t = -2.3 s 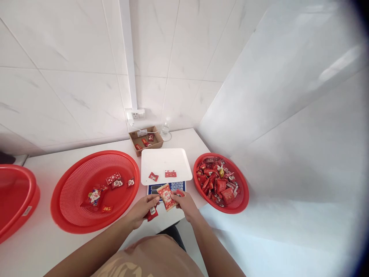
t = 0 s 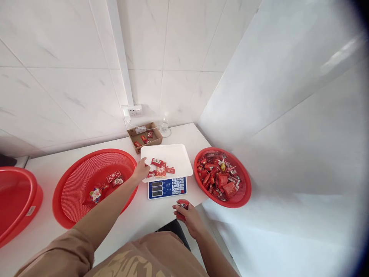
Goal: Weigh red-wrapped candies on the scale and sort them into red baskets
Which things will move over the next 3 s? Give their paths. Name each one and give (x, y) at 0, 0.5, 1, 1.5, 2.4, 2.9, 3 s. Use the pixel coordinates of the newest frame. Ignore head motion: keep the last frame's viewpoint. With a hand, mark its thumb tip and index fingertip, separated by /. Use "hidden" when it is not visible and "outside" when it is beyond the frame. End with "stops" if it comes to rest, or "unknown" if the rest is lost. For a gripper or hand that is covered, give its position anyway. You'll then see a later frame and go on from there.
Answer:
dark red candy packet: (151, 183) (151, 169) stops
small red candy packet: (182, 208) (180, 206) (165, 212) (163, 216) (164, 217) (165, 215) (166, 213)
left hand: (153, 167)/(148, 158) (156, 172)/(152, 163) (167, 213)/(162, 214) (164, 210)/(157, 212) (166, 213)/(164, 216) (166, 210)/(165, 213) (166, 208)/(165, 210)
right hand: (175, 204)/(178, 202) (174, 204)/(177, 200) (159, 220)/(163, 197) (164, 213)/(163, 216) (165, 216)/(167, 222) (165, 212)/(166, 218) (167, 210)/(167, 215)

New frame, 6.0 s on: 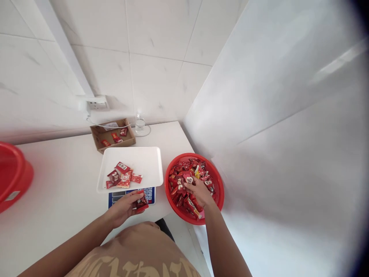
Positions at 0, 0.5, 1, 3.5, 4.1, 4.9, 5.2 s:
red mesh basket: (7, 171) (7, 171) (7, 171) hidden (13, 206) stops
small red candy packet: (141, 202) (117, 217) (96, 214) (122, 184) stops
dark red packet with white print: (180, 185) (145, 194) (137, 198) (163, 208) (146, 207) (118, 221) (126, 216)
red packet with white emblem: (189, 179) (152, 187) (142, 193) (171, 212) (152, 210) (137, 211) (137, 202)
left hand: (145, 194)/(144, 195) (123, 209)/(122, 206) (102, 211)/(103, 206) unknown
right hand: (184, 182)/(183, 177) (145, 194)/(148, 188) (132, 201)/(138, 194) (160, 215)/(166, 207) (141, 218)/(148, 207) (123, 221)/(131, 212) (126, 211)/(135, 203)

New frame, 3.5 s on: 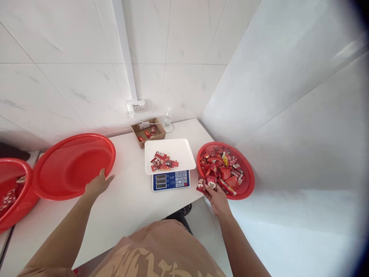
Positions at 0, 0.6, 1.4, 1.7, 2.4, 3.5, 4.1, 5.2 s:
dark red packet with white print: (201, 185) (188, 183) (169, 192) (173, 190) (174, 160) hidden hidden hidden
red packet with white emblem: (212, 184) (197, 180) (185, 181) (181, 178) (182, 157) (174, 158) (174, 158) hidden
right hand: (205, 184)/(207, 181) (192, 183)/(193, 179) (180, 184)/(181, 181) (177, 181)/(181, 177) (180, 159)/(182, 157) (211, 186)/(212, 183) stops

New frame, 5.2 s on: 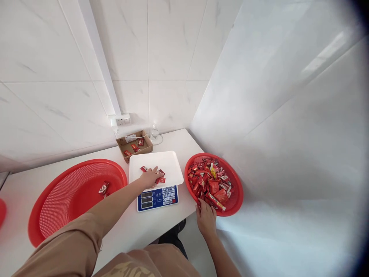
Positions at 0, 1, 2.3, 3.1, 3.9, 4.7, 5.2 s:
red packet with white emblem: hidden hidden (158, 200) (163, 195) (136, 206) (155, 183) (155, 183)
red candy with white lettering: hidden hidden (222, 176) (230, 186) (159, 188) (179, 210) (167, 201)
left hand: (154, 185)/(163, 174) (104, 188)/(108, 179) (161, 193)/(163, 192) (169, 187)/(168, 187) (139, 202)/(140, 199) (150, 184)/(150, 178) (162, 203)/(161, 204)
right hand: (198, 205)/(198, 199) (199, 205)/(199, 199) (219, 178)/(226, 173) (231, 176)/(228, 173) (154, 178)/(155, 174) (178, 197)/(178, 197) (164, 192)/(164, 193)

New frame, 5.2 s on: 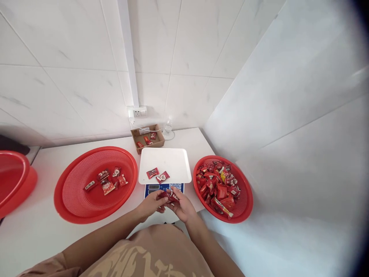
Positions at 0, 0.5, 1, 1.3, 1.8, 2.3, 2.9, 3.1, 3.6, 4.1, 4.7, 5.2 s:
slim red candy bar: (164, 195) (150, 181) stops
red candy with white lettering: (174, 196) (179, 202) (173, 201) (173, 202) (166, 184) (161, 170) stops
yellow wrapped candy: (223, 175) (223, 175) (223, 175) (223, 175) (223, 175) (223, 175) (223, 175) (223, 175) (222, 177) (194, 187) (156, 168) (153, 167)
left hand: (170, 197)/(169, 198) (151, 180)/(150, 180) (150, 181)/(144, 173) (157, 186)/(157, 181) (166, 181)/(166, 182) (151, 175)/(151, 175) (159, 197)/(157, 198) (159, 198)/(157, 199) (166, 202)/(165, 202) (178, 204)/(175, 194) (157, 167)/(154, 170) (156, 194)/(151, 200)
right hand: (173, 187)/(172, 188) (179, 193)/(178, 193) (174, 198)/(176, 191) (174, 199)/(176, 190) (172, 198)/(174, 192) (191, 198)/(191, 194) (219, 192)/(221, 183) (225, 194)/(224, 188) (223, 181)/(223, 173) (204, 184)/(202, 188) (196, 199)/(193, 197) (207, 204)/(206, 197)

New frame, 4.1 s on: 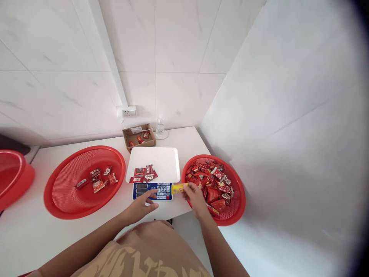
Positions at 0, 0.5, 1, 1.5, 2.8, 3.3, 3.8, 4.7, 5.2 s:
red mesh basket: (8, 174) (8, 174) (8, 174) (8, 174) hidden hidden (78, 172) (84, 181) (84, 181)
yellow wrapped candy: (178, 187) (143, 167) stops
left hand: (157, 204)/(158, 193) (141, 166)/(140, 169) (137, 192)/(132, 198) (118, 192)/(117, 198) unknown
right hand: (185, 183)/(184, 188) (178, 199)/(178, 197) (192, 205)/(193, 197) (191, 211)/(193, 201) stops

